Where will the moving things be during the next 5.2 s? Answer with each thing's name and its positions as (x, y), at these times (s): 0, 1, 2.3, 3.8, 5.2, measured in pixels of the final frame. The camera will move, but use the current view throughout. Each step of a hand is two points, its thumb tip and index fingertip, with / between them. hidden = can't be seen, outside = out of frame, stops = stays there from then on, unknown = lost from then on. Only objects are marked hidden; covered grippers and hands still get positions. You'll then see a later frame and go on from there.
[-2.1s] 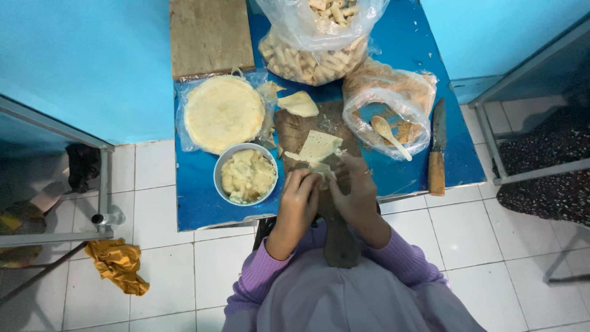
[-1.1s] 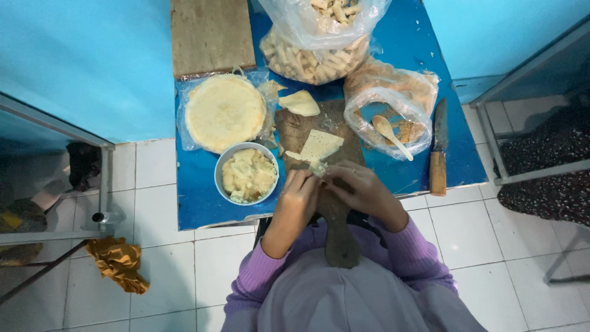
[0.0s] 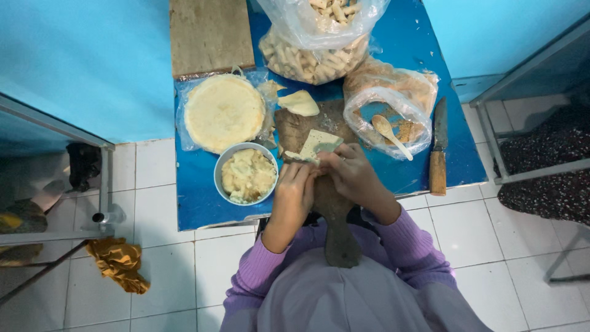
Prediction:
small wooden spoon: (390, 136) (390, 136) (388, 133) (337, 169) (392, 140)
pale pastry wrapper piece: (320, 144) (320, 144) (320, 144) (320, 174) (321, 170)
left hand: (312, 176)/(314, 170) (308, 168)/(301, 150) (315, 154)/(306, 151) (304, 182)/(292, 154) (321, 181)/(319, 175)
right hand: (327, 170)/(321, 157) (319, 161)/(317, 143) (398, 140)/(412, 119) (366, 170)/(372, 161) (334, 174)/(339, 151)

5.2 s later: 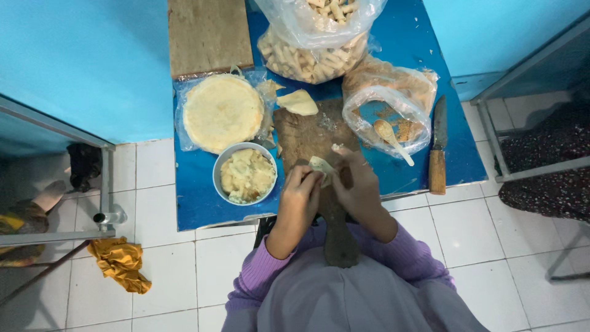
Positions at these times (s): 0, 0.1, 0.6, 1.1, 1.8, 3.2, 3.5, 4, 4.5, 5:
pale pastry wrapper piece: (321, 169) (318, 166) (318, 167) (318, 166) (313, 159) hidden hidden hidden hidden hidden
thin stack of pastry wrapper wedges: (299, 102) (299, 102) (299, 102) (299, 102) (299, 102) (299, 102) (299, 102) (291, 88) (298, 170) (310, 171)
left hand: (320, 180)/(319, 174) (317, 183)/(317, 173) (320, 193)/(317, 179) (314, 178)/(313, 167) (312, 175)/(314, 169) (310, 177)/(300, 158) (313, 180)/(305, 160) (317, 181)/(315, 167) (304, 179)/(300, 172) (317, 185)/(311, 178)
right hand: (333, 173)/(338, 150) (330, 176)/(335, 155) (332, 184)/(329, 170) (328, 173)/(324, 152) (326, 169)/(318, 155) (354, 14)/outside (300, 111)/(294, 86) (300, 92)/(292, 72) (313, 190)/(320, 166) (318, 187)/(330, 164)

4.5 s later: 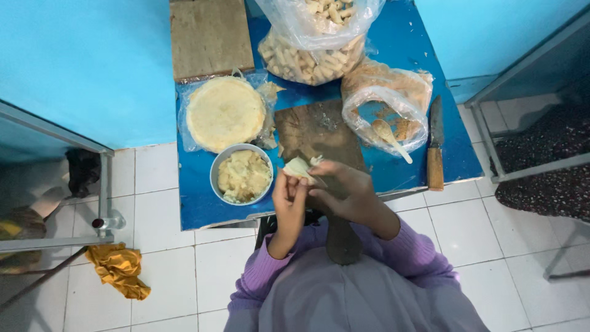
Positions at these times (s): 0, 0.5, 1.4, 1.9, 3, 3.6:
thin stack of pastry wrapper wedges: (299, 170) (311, 171) (302, 179) (315, 176) (298, 181) (320, 167)
pale pastry wrapper piece: hidden hidden (348, 131) (326, 150) stops
left hand: (305, 180)/(301, 173) (318, 185)/(312, 178) (286, 182)/(289, 188) (313, 185)/(313, 185) (289, 192)/(287, 193) (318, 180)/(302, 174)
right hand: (315, 189)/(321, 165) (319, 187)/(330, 164) (351, 146)/(353, 133) (322, 194)/(334, 166) (326, 169)/(325, 159) (338, 168)/(344, 140)

